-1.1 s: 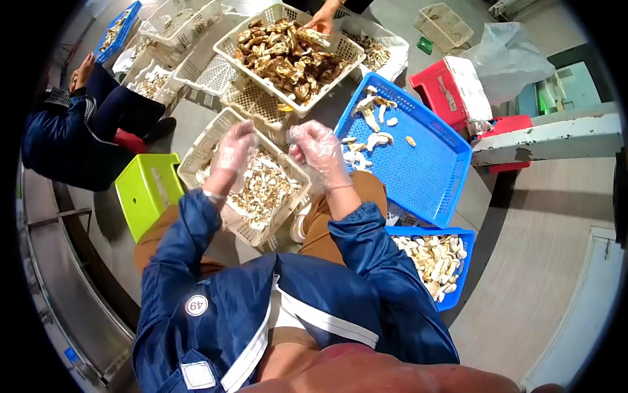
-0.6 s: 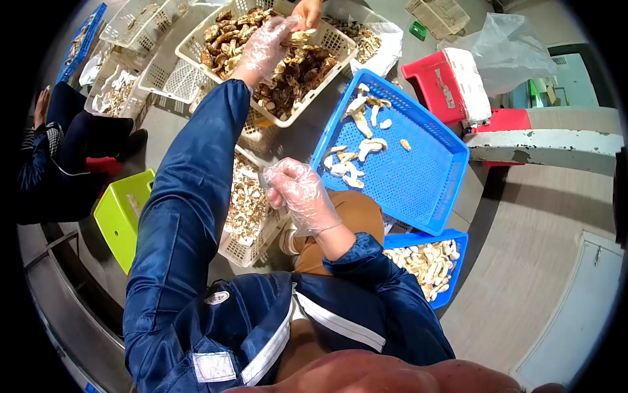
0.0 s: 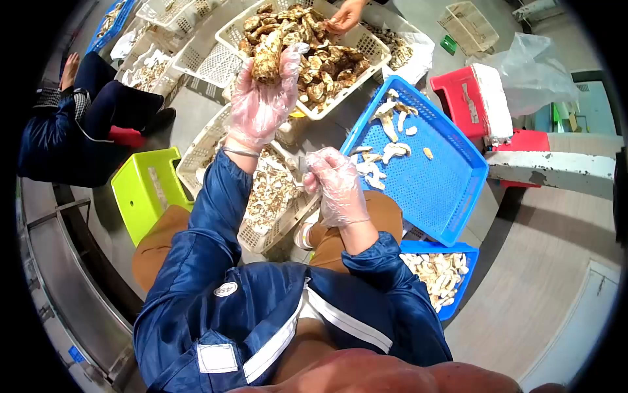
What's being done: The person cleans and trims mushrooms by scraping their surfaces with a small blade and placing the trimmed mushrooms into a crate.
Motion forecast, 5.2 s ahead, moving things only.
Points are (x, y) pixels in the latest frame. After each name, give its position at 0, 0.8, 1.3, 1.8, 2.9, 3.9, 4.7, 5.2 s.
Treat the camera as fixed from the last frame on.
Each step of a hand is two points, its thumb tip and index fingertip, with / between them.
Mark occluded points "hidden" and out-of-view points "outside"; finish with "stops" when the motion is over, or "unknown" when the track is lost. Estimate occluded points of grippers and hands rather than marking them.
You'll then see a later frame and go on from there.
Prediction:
thick pale-brown mushroom: (267, 56) (200, 65) (200, 65) (200, 65) (200, 65) hidden hidden hidden
long brown mushroom with white stem tip: hidden hidden hidden hidden hidden (185, 182) (161, 254) (171, 236)
small metal blade: (303, 162) (287, 163) (212, 230) (247, 180) (289, 156) (230, 185) (200, 258) (202, 258)
left hand: (247, 59)/(281, 49) (216, 74)/(218, 76) (254, 198)/(264, 188) (235, 181)/(241, 181) (321, 50)/(325, 48) (205, 195)/(189, 162) (175, 271)/(161, 224) (185, 249)/(174, 212)
right hand: (310, 156)/(307, 164) (293, 160)/(294, 166) (215, 227)/(216, 225) outside (292, 159)/(297, 163) (239, 197)/(242, 190) (206, 257)/(202, 251) (207, 267)/(213, 259)

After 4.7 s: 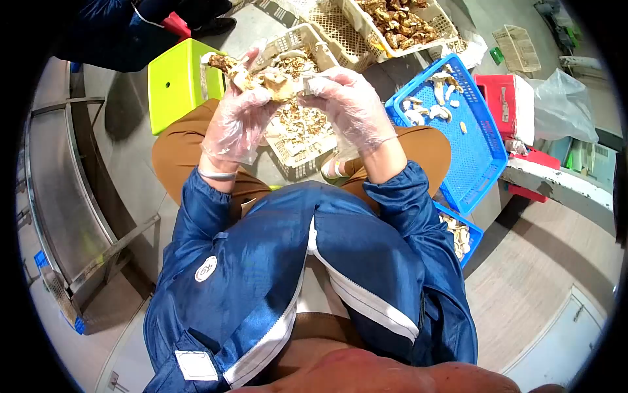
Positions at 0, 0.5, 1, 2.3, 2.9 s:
long brown mushroom with white stem tip: (247, 77) (258, 73) (280, 64) (306, 72) (270, 61)
small metal blade: (305, 86) (313, 84) (302, 92) (308, 90) (328, 77)
left hand: (263, 93)/(261, 53) (274, 86)/(270, 56) (298, 94)/(285, 59) (294, 101)/(300, 63) (290, 89)/(290, 57)
right hand: (318, 84)/(310, 82) (315, 93)/(322, 91) (310, 94)/(311, 88) (314, 95)/(314, 94) (328, 88)/(334, 85)

